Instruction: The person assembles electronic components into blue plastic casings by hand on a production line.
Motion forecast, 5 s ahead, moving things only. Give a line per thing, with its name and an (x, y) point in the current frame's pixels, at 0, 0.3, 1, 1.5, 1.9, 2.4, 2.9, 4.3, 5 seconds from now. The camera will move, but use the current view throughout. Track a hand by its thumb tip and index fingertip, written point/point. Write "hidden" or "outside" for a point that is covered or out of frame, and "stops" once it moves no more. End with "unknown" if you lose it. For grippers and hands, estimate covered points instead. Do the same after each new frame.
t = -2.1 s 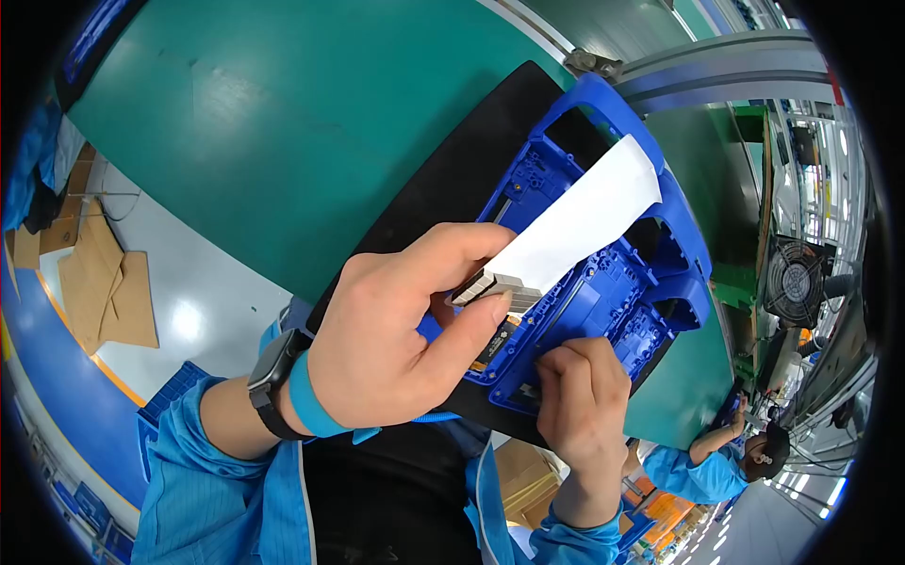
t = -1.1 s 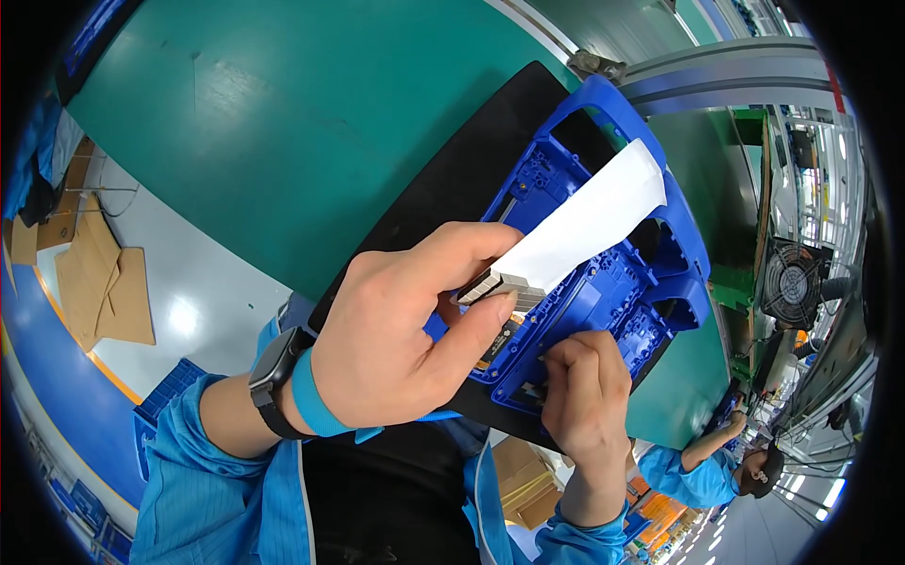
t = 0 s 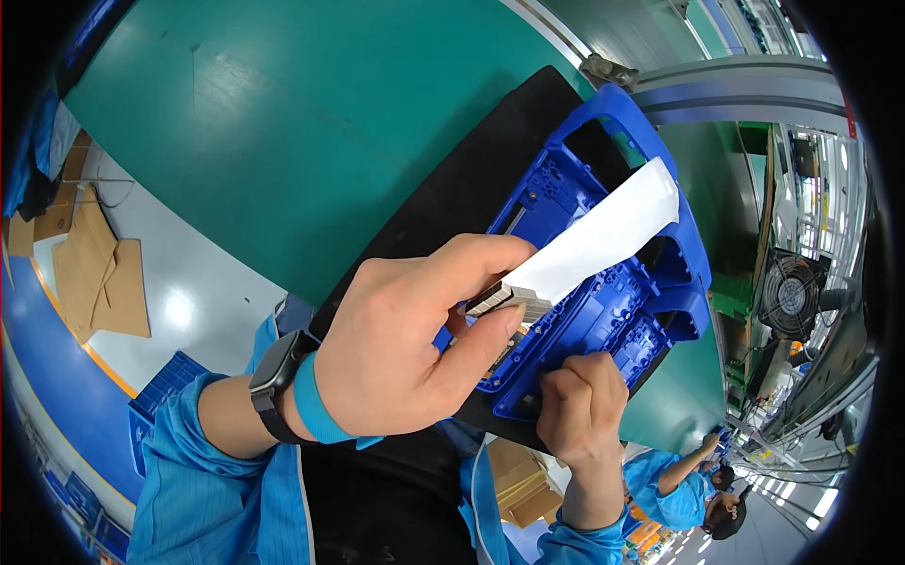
white backing sheet with gray adhesive pads: (591, 239) (592, 240) (594, 240) (595, 240) (583, 243) (572, 319) (541, 275) (383, 165) (393, 165)
left hand: (513, 314)/(526, 255) (508, 316)/(523, 259) (511, 315)/(526, 257) (513, 314)/(528, 261) (505, 327)/(517, 266) (485, 393)/(514, 339) (461, 350)/(481, 309) (322, 265)/(342, 205) (325, 244)/(358, 211)
right hand: (550, 375)/(554, 377) (554, 372)/(557, 375) (553, 374)/(561, 373) (553, 373)/(559, 371) (514, 411)/(537, 370) (514, 370)/(528, 366) (503, 353)/(513, 362) (517, 336)/(523, 330) (507, 347)/(509, 338)

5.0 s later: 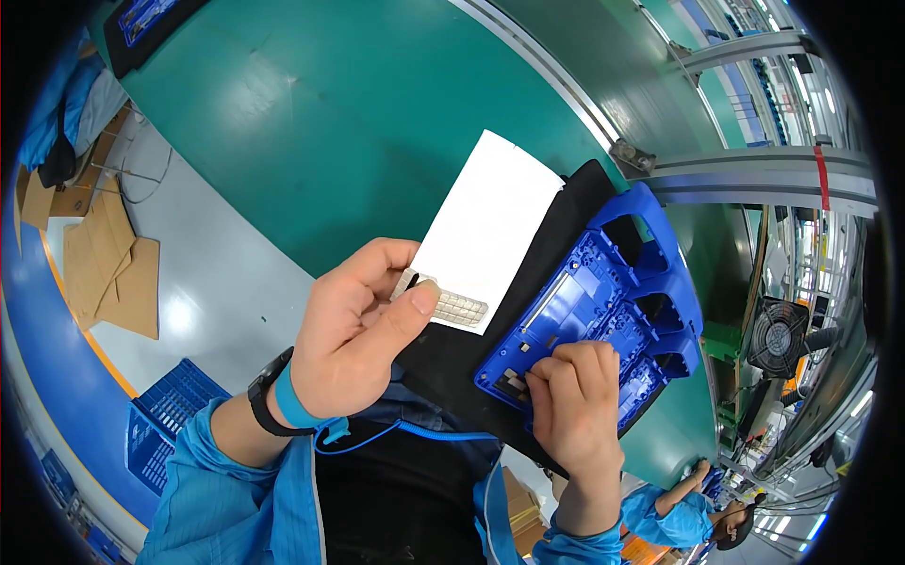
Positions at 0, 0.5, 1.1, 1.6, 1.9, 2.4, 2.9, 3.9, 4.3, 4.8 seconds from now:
white backing sheet with gray adhesive pads: (481, 233) (536, 275) (520, 272) (522, 277) (517, 306) (486, 434) (421, 301) (602, 473) (630, 485) (620, 409)
black foam tray with three blue casings: (597, 328) (597, 328) (597, 328) (597, 328) (597, 328) (597, 328) (597, 328) (625, 410) (683, 454) (682, 440)
left hand: (427, 289)/(444, 263) (474, 292)/(485, 282) (455, 290)/(477, 267) (453, 297)/(477, 276) (435, 320)/(464, 302) (421, 413)/(413, 407) (338, 319)/(361, 312) (586, 449)/(580, 458) (623, 467)/(617, 476) (600, 416)/(599, 409)
right hand: (535, 379)/(540, 371) (616, 411)/(626, 402) (557, 401)/(572, 399) (537, 377)/(544, 373) (534, 383)/(541, 369) (537, 381)/(550, 373) (551, 378)/(565, 371) (652, 439)/(655, 430) (586, 469)/(605, 463) (636, 488)/(645, 479)

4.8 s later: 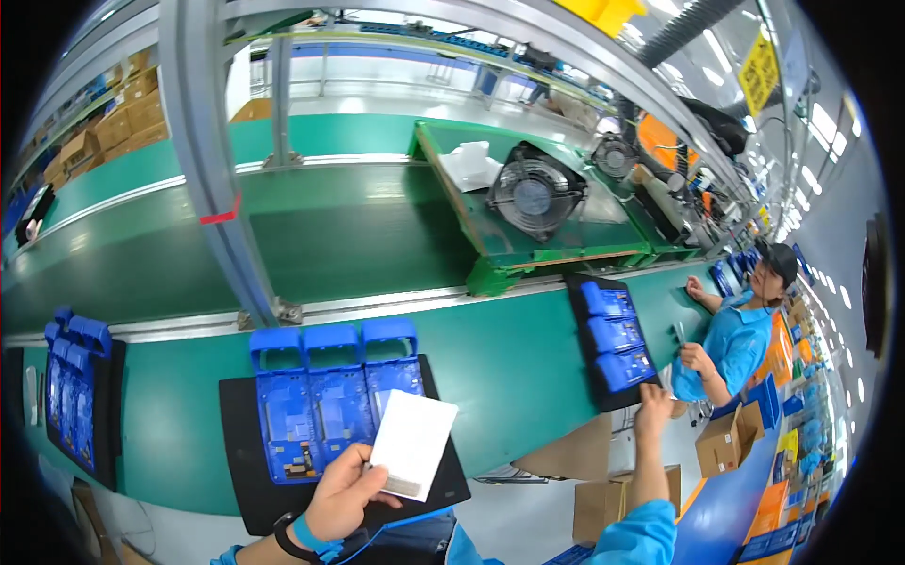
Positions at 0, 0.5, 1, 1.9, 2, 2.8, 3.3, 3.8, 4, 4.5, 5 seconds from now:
white backing sheet with gray adhesive pads: (412, 445) (385, 430) (384, 438) (298, 417) (305, 421) (317, 424) (318, 422) (318, 423) (318, 423) (319, 423) (336, 435)
left hand: (385, 468)/(393, 461) (374, 472)/(377, 453) (374, 493)/(369, 467) (294, 466)/(289, 437) (295, 468)/(289, 439) (306, 476)/(297, 447) (306, 475)/(298, 445) (306, 475)/(297, 445) (307, 476)/(297, 444) (307, 475)/(301, 447) (315, 482)/(310, 452)
right hand: (646, 399)/(644, 386) (610, 366)/(612, 363) (374, 483)/(370, 471) (430, 432)/(428, 430) (424, 434)/(422, 431) (421, 435)/(416, 430) (439, 435)/(433, 431) (443, 442)/(435, 436) (443, 442)/(436, 437) (439, 440)/(430, 433) (353, 473)/(345, 465)

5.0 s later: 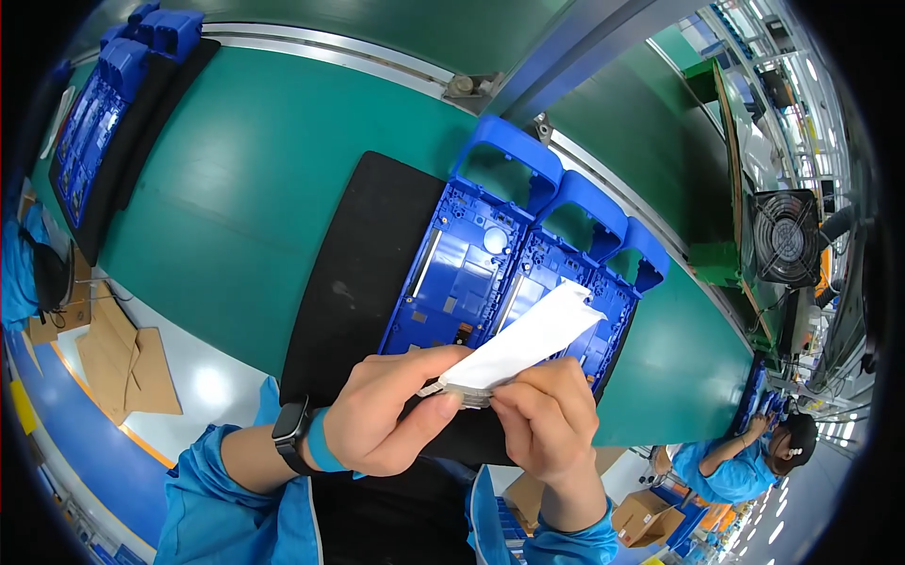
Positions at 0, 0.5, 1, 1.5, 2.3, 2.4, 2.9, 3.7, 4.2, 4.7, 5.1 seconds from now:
white backing sheet with gray adhesive pads: (520, 343) (412, 227) (445, 245) (449, 245) (455, 244) (455, 245) (458, 250) (486, 276) (347, 195) (378, 200) (378, 200)
left hand: (453, 403)/(473, 353) (360, 315)/(366, 252) (395, 329)/(403, 272) unknown
right hand: (492, 394)/(503, 389) (532, 351)/(535, 355) (519, 352)/(520, 350) (520, 355)/(524, 350) (529, 377)/(532, 371) (529, 378)/(532, 372) (533, 375)/(538, 367) (470, 345)/(472, 342) (459, 320)/(456, 318) (457, 319)/(452, 305) (457, 319)/(445, 298)

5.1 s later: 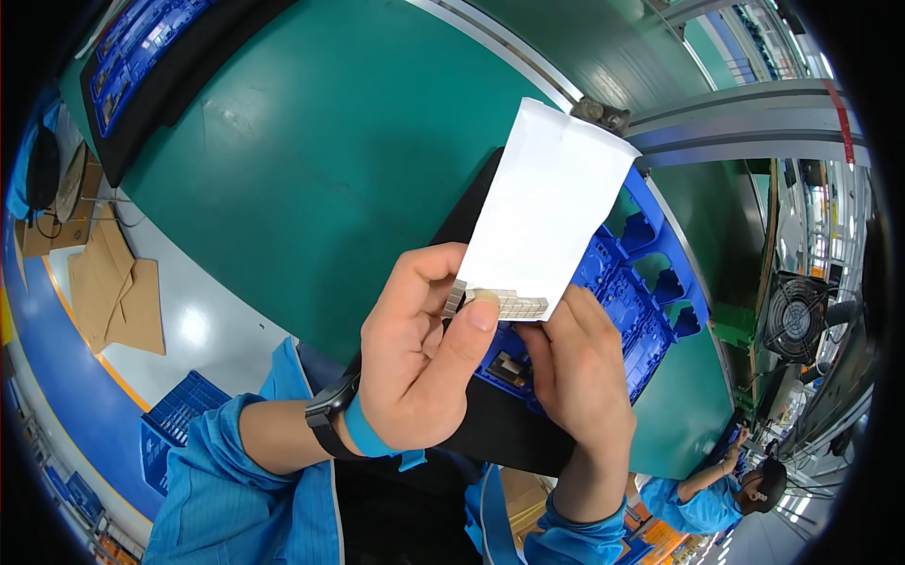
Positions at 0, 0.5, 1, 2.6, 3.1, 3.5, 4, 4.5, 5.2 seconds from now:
white backing sheet with gray adhesive pads: (542, 212) (545, 211) (547, 212) (611, 451) (290, 136) (89, 181) (192, 269) (182, 325) (155, 336)
black foam tray with three blue casings: (580, 299) (580, 299) (580, 299) (704, 470) (737, 447) stops
stack of black foam trays with blue casings: (158, 49) (158, 49) (158, 49) (158, 49) (158, 49) (158, 49) (158, 49) (170, 11) (170, 12)
left hand: (485, 314)/(486, 254) (488, 312)/(490, 255) (489, 312)/(490, 254) (585, 459)/(589, 456) (240, 183)/(259, 172) (85, 197)/(97, 193) (171, 292)/(185, 300) (168, 343)/(179, 346) (141, 353)/(153, 354)
right hand: (533, 330)/(531, 309) (541, 346)/(547, 343) unknown

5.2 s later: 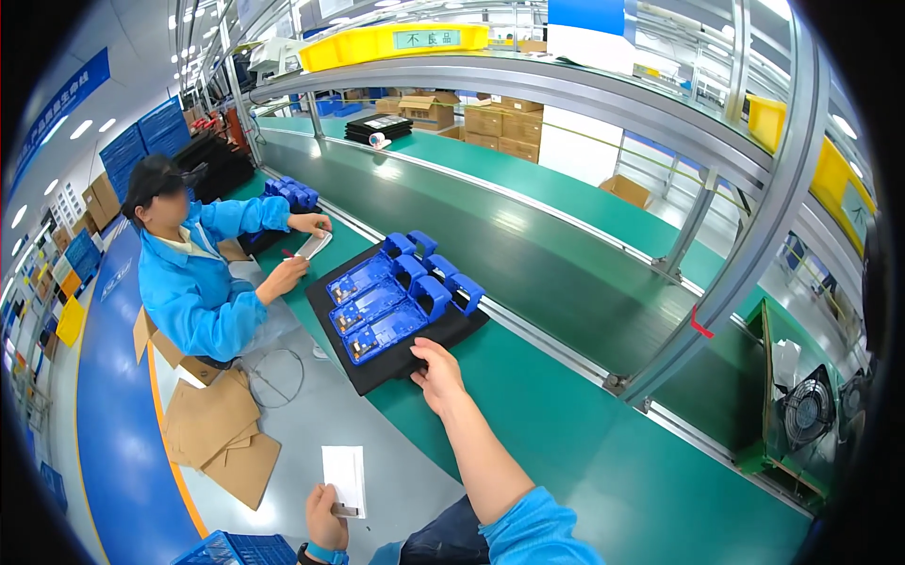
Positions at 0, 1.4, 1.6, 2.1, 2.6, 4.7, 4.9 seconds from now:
white backing sheet with gray adhesive pads: (344, 480) (609, 498) (619, 502) (622, 505) (571, 447) (576, 436) (576, 435)
stack of black foam trays with blue casings: (396, 305) (609, 494) stops
left hand: (326, 484)/(335, 489) (584, 519)/(591, 512) (590, 522)/(599, 511) (592, 529)/(605, 512) (556, 476)/(562, 460) (558, 466)/(561, 451) (559, 465)/(563, 449)
right hand: (413, 349)/(415, 339) (664, 538)/(672, 531) (620, 539)/(631, 531) (597, 532)/(607, 522) (650, 529)/(653, 525) (636, 559)/(639, 553) (633, 562)/(635, 557)

